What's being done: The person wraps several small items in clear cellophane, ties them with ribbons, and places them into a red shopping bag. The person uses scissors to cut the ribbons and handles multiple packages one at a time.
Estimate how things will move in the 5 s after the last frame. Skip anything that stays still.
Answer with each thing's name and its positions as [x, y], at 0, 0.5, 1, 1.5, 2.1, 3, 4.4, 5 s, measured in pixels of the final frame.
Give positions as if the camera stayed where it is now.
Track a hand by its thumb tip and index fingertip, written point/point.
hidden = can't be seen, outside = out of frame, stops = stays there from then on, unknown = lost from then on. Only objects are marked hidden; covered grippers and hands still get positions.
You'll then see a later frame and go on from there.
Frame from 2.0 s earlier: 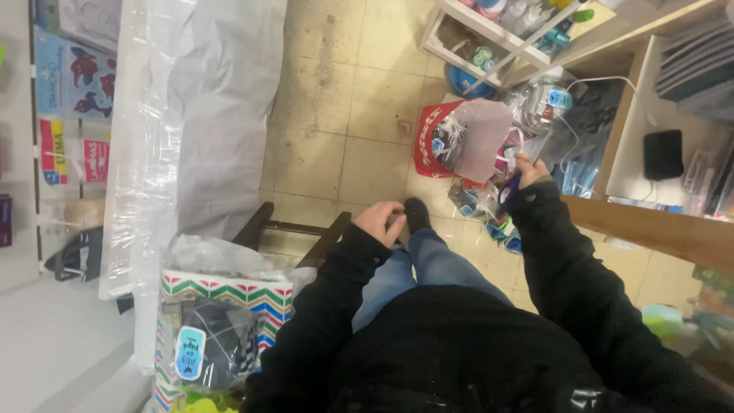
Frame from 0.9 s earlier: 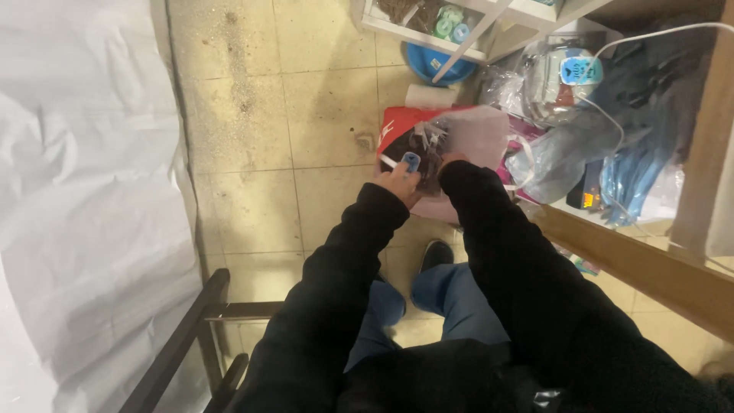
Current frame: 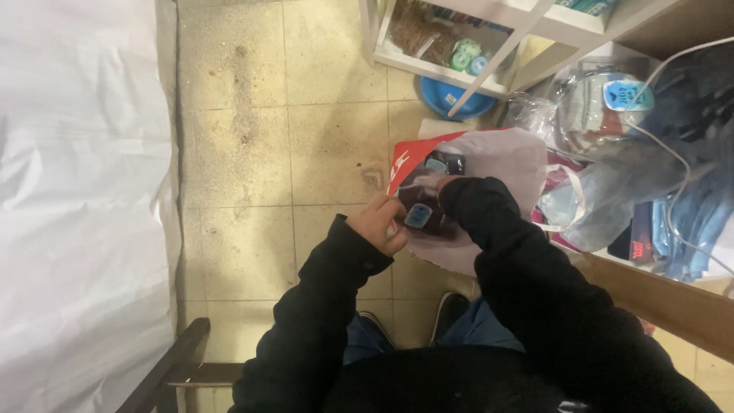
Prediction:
cellophane gift package with white bow: [424, 210] [468, 199] [493, 183] [508, 198] [578, 343] [520, 308] [508, 312] [506, 314]
red shopping bag: [466, 193] [470, 192] [472, 192] [474, 192] [471, 174] stops
blue-handled scissors: hidden [527, 215] [552, 206] [657, 222] [689, 227] [579, 273] hidden hidden
left hand: [402, 230]/[401, 212] [401, 234]/[407, 215] [404, 240]/[413, 219] [431, 232]/[427, 183] [524, 316]/[532, 235] [494, 285]/[488, 241] [486, 267]/[486, 266] [480, 250]/[477, 247]
right hand: [431, 199]/[414, 185] [529, 223]/[524, 208] [539, 206]/[529, 187] [606, 236]/[582, 219] [667, 212]/[630, 216] [579, 277]/[566, 257] [509, 275]/[510, 277] [513, 261]/[523, 271]

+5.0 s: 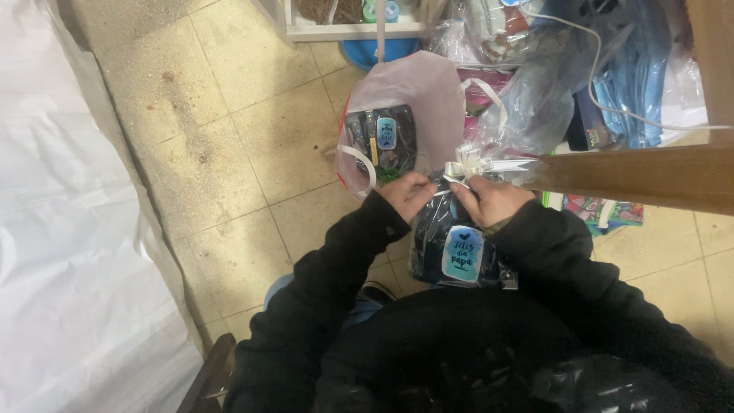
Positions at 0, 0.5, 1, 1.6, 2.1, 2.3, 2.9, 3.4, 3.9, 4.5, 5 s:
cellophane gift package with white bow: [461, 239] [465, 240] [468, 239] [467, 238] [471, 238] [471, 237] [471, 235] [474, 247] [474, 240] stops
blue-handled scissors: hidden hidden hidden [512, 269] [528, 195] [533, 173] hidden hidden hidden hidden hidden
left hand: [431, 190]/[430, 188] [455, 191]/[467, 187] [464, 195]/[468, 193] [461, 191]/[465, 185] [455, 183]/[462, 173] [456, 187]/[462, 177] [451, 136]/[452, 112] [511, 172]/[503, 177] [507, 170]/[506, 162] [508, 164]/[515, 158] [489, 176]/[486, 154]
right hand: [456, 189]/[473, 195] [459, 209]/[478, 200] [472, 210]/[496, 206] [516, 282]/[533, 265] [689, 294]/[679, 270] [537, 188]/[544, 188] [506, 215]/[524, 208] [501, 238]/[512, 221] [510, 208]/[526, 204] [500, 187]/[528, 184] [492, 183]/[500, 190]

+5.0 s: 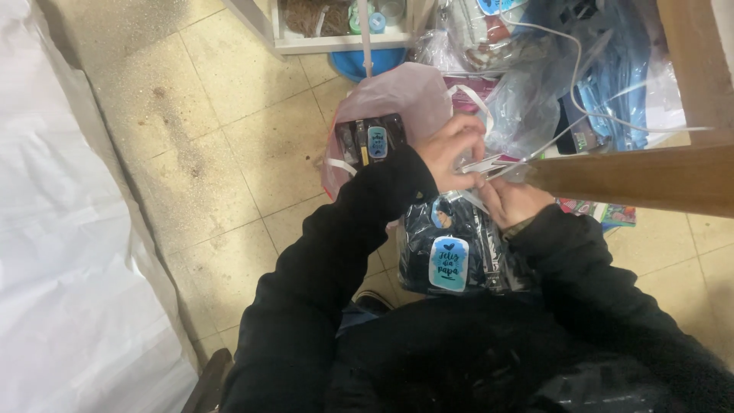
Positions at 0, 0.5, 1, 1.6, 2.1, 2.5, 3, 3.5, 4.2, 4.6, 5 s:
blue-handled scissors: hidden hidden hidden [542, 187] [472, 176] [488, 179] [509, 182] [531, 186] [512, 180] [502, 177] [491, 174]
left hand: [477, 181]/[473, 159] [467, 187]/[462, 181] [460, 189]/[455, 183] [450, 181]/[445, 173] [442, 187]/[442, 178] [441, 188]/[442, 177] [460, 194]/[462, 186] [449, 187]/[447, 180] [445, 190]/[444, 180] [434, 179]/[431, 174] [437, 180]/[436, 167]
right hand: [480, 187]/[489, 194] [487, 183]/[492, 194] [472, 187]/[476, 187] [526, 198]/[542, 202] [454, 185]/[470, 181] [453, 195]/[468, 195] [629, 335]/[620, 273] [521, 197]/[535, 205] [451, 187]/[463, 187] [594, 337]/[604, 305] [474, 191]/[489, 178]

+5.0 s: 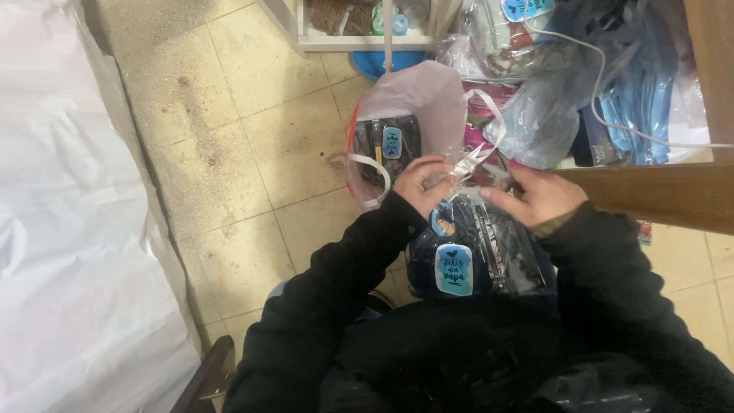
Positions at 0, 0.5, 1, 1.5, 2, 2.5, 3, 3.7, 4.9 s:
cellophane gift package with white bow: [470, 247] [469, 243] [473, 238] [265, 168] [238, 201] [277, 213] [282, 222] [270, 173] [418, 154]
cellophane gift package with green bow: [387, 150] [387, 150] [387, 150] [387, 150] [387, 150] hidden hidden [407, 139] [546, 179]
red shopping bag: [405, 134] [405, 134] [405, 134] [405, 134] [414, 145] [429, 142] [440, 143] [413, 143] [413, 143]
blue-handled scissors: [505, 179] [506, 180] [508, 182] [431, 114] hidden hidden hidden hidden hidden
left hand: [450, 182]/[449, 170] [417, 186]/[411, 156] [425, 251]/[415, 196] [242, 220]/[219, 159] [228, 215]/[189, 199] [264, 225]/[243, 220] [269, 234]/[248, 229] [262, 198]/[230, 192] [432, 120]/[413, 101]
right hand: [486, 196]/[503, 183] [499, 233]/[492, 206] [521, 244]/[507, 207] [409, 151]/[405, 104] [405, 147]/[411, 140] [379, 147]/[387, 142] [377, 160]/[389, 158] [408, 134]/[427, 115] [585, 193]/[614, 185]

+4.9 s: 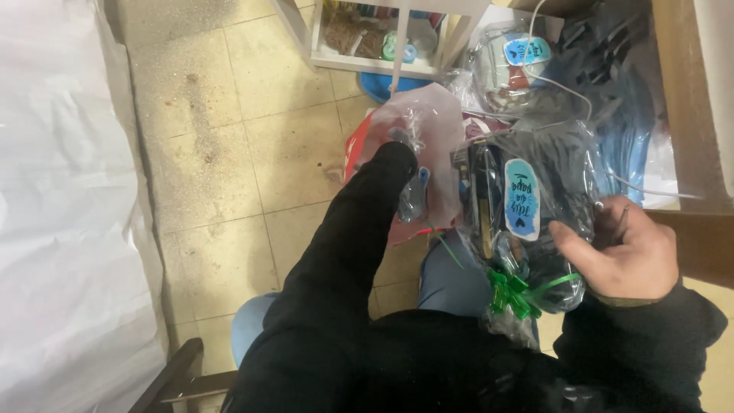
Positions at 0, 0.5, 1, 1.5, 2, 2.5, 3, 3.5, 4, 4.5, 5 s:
cellophane gift package with white bow: [411, 178] [392, 190] [370, 175] [387, 177] [394, 179] [391, 180] [378, 183] stops
cellophane gift package with green bow: [528, 212] [523, 208] [537, 197] [505, 176] [512, 174] [481, 179] [475, 192] [477, 238] [469, 284] [469, 274] [468, 268]
red shopping bag: [407, 163] [386, 180] [381, 172] [373, 187] [387, 183] [375, 176] [396, 175] stops
blue-handled scissors: hidden hidden [643, 228] [585, 225] [589, 228] [558, 223] [566, 200] [528, 224] [496, 244] [492, 204] [476, 216]
left hand: [428, 147]/[411, 127] [420, 150]/[415, 145] [415, 243]/[410, 222] [439, 196]/[438, 190] [455, 207]/[460, 208] [432, 152]/[443, 157] [363, 159]/[413, 191] [414, 231]/[415, 205] [416, 238]/[436, 243] [433, 248]/[454, 220] [430, 238]/[434, 229]
right hand: [561, 229]/[587, 225] [547, 227]/[574, 223] [569, 225]/[593, 220] [533, 216]/[551, 205] [535, 222]/[552, 194] [506, 216]/[525, 203] [525, 196]/[527, 169] [505, 273]/[509, 266] [482, 214]/[467, 212] [474, 231]/[470, 191] [459, 239]/[464, 206]

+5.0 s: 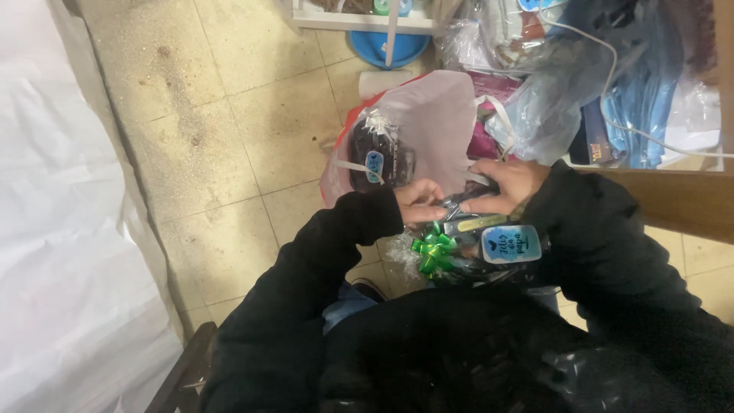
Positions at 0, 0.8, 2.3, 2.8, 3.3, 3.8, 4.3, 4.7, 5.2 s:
cellophane gift package with green bow: [482, 241] [490, 233] [477, 245] [476, 243] [490, 232] [499, 223] [509, 232] [503, 232] [491, 206]
blue-handled scissors: [486, 184] hidden hidden hidden hidden [530, 189] [534, 219] [537, 244] [541, 275]
left hand: [438, 209]/[441, 199] [455, 213]/[450, 184] [447, 229]/[440, 211] [442, 222]/[442, 214] [446, 240]/[443, 236] [465, 264]/[465, 257] [437, 224]/[439, 210] [457, 281]/[447, 232] [472, 203]/[459, 145]
right hand: [470, 210]/[472, 174] [474, 242]/[475, 240] [454, 209]/[457, 223] [452, 212]/[461, 226] [518, 271]/[521, 283] [510, 206]/[522, 192] [544, 241]/[556, 213] [534, 249]/[542, 233] [518, 286]/[528, 259]

